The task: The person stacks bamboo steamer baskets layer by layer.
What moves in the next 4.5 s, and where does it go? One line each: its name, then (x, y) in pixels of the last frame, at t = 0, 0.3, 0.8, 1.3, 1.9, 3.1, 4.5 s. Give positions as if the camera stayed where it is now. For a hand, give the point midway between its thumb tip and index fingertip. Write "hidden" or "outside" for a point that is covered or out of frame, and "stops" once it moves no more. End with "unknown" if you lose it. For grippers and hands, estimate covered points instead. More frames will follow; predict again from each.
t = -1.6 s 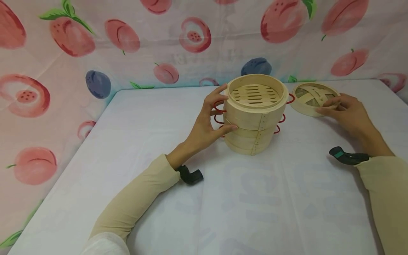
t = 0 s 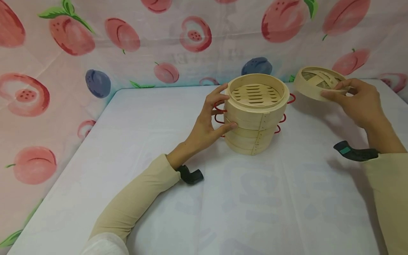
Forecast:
round bamboo steamer lid: (321, 84) (323, 77) (323, 69) (316, 63) (301, 68) (281, 75) (264, 82)
right hand: (328, 93) (333, 87) (335, 79) (330, 75) (321, 78) (305, 81) (288, 90)

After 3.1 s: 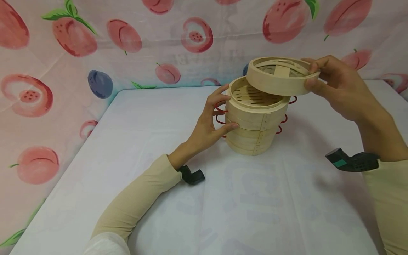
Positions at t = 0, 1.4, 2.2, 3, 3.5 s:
round bamboo steamer lid: (282, 76) (265, 83) (262, 84) stops
right hand: (306, 81) (289, 90) (286, 93) (287, 87) (285, 85)

